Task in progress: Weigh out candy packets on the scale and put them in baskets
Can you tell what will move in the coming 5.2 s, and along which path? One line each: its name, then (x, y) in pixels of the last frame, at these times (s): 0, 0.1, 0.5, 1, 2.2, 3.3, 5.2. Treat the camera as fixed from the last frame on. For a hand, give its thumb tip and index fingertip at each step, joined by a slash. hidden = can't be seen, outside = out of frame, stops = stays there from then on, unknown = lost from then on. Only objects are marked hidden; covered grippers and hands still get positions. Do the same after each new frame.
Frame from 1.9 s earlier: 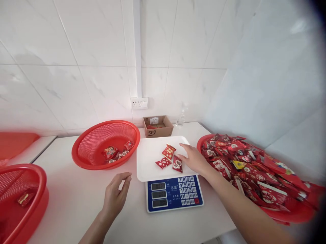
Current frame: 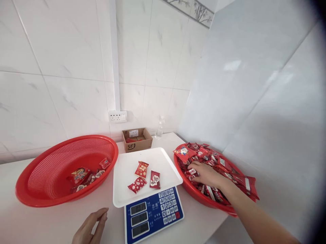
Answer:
red and white patterned candy packet: hidden hidden (197, 156) (163, 162) (149, 172) (147, 169) (141, 176)
red KitKat packet: hidden hidden (202, 155) (173, 157) (161, 164) (158, 162) (157, 174)
right hand: (194, 178)/(188, 170) (194, 176)/(190, 172) (198, 158)/(198, 155) (169, 160)/(169, 156) (154, 168)/(154, 168) (157, 167)/(153, 155) unknown

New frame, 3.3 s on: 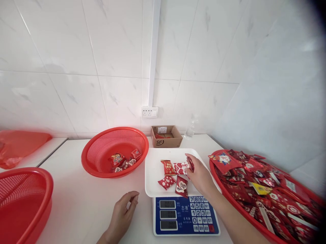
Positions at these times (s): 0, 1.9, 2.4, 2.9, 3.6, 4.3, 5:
red and white patterned candy packet: (180, 168) (173, 173) stops
red KitKat packet: (191, 163) (188, 175) stops
red candy packet with gold lettering: hidden hidden (236, 185) (220, 178) (177, 177) stops
left hand: (137, 197)/(139, 197) (139, 197)/(141, 196) (140, 198)/(141, 196) (140, 196)/(142, 196) (141, 197)/(143, 197) (139, 197)/(142, 195) (172, 196)/(175, 186)

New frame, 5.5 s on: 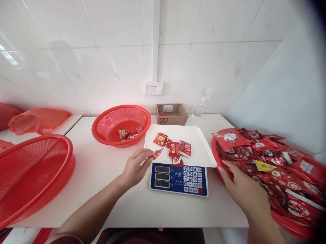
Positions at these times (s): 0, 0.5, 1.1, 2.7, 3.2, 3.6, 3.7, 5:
red candy packet with white dots: (157, 153) (159, 206) (185, 204) hidden hidden hidden hidden (230, 173)
orange-red candy packet: (160, 139) (160, 139) (160, 139) (160, 139) (160, 139) (160, 139) (160, 139) (125, 137)
red and white patterned candy packet: (168, 144) (168, 144) (168, 144) (168, 144) (168, 144) (168, 144) (168, 144) (128, 132)
red plastic mesh basket: (122, 125) (122, 125) (122, 125) (102, 123) (112, 128) (118, 128) stops
left hand: (151, 159)/(155, 157) (156, 185)/(159, 191) (179, 210)/(187, 201) (87, 143)/(102, 134) (91, 147)/(105, 142) (118, 150)/(126, 142) (129, 149)/(135, 138) (133, 129)/(133, 125)
right hand: (221, 167)/(222, 164) (221, 167)/(223, 163) (173, 203)/(168, 178) unknown

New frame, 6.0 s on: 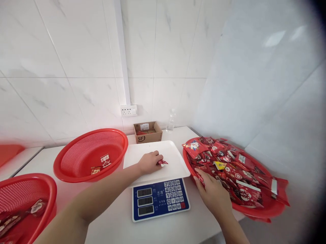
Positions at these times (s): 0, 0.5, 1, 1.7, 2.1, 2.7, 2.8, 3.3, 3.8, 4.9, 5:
red candy packet with white dots: (200, 178) (200, 179) (206, 176) (153, 164) (147, 165) stops
dark red candy packet with white logo: (158, 163) (111, 148) hidden hidden hidden hidden hidden hidden hidden hidden hidden
red KitKat packet: (163, 163) (116, 147) (108, 154) (95, 164) stops
red candy packet with gold lettering: (157, 162) (110, 147) (99, 154) (84, 164) stops
left hand: (161, 166)/(161, 163) (118, 147)/(117, 148) (123, 150)/(122, 143) (154, 169)/(151, 176) (148, 169)/(147, 159) (137, 164)/(136, 157) (135, 163)/(135, 157) (133, 163)/(134, 156) (133, 165)/(134, 157) (135, 167)/(137, 159) (135, 167)/(137, 159)
right hand: (198, 176)/(196, 170) (197, 176)/(195, 170) (201, 173)/(198, 166) (190, 167)/(188, 157) (201, 173)/(197, 164) (211, 151)/(212, 144) (211, 153)/(208, 146) (203, 169)/(194, 159) (208, 151)/(206, 142) (212, 147)/(218, 145) (214, 147)/(219, 145)

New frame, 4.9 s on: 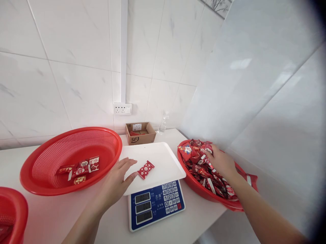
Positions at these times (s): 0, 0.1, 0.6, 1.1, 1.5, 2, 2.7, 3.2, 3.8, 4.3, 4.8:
dark red candy packet with picture: hidden hidden hidden (195, 159) (179, 159) (154, 173) stops
small red candy packet with white oval: hidden hidden hidden (199, 156) (186, 151) (167, 163) (154, 156) stops
left hand: (136, 171)/(137, 162) (136, 171)/(137, 162) (135, 171)/(136, 162) (135, 172)/(137, 163) (146, 185)/(149, 174) (150, 185)/(148, 173) (145, 181)/(143, 177) (142, 179)/(143, 171) (139, 175)/(139, 167) (136, 172)/(136, 164) (135, 172)/(134, 164)
right hand: (206, 149)/(209, 147) (208, 149)/(210, 147) (197, 167)/(194, 167) (193, 159)/(194, 156) (179, 151)/(181, 150) (161, 162)/(160, 160) (158, 167)/(152, 158) (168, 168)/(163, 158) (213, 164)/(208, 165) (215, 170)/(210, 164) (222, 163)/(216, 155)

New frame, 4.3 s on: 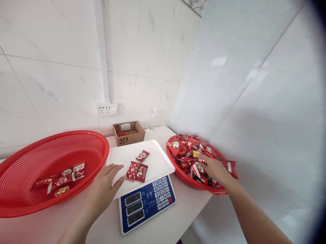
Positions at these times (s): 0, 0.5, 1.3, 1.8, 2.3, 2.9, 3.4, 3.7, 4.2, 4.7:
right hand: (201, 161)/(196, 156) (206, 154)/(200, 147) (200, 167)/(197, 162) (203, 159)/(200, 156) (196, 160)/(193, 157) (192, 155)/(191, 152) (194, 156)/(192, 154) (194, 155)/(192, 154) (190, 164)/(185, 162) (185, 167)/(180, 165)

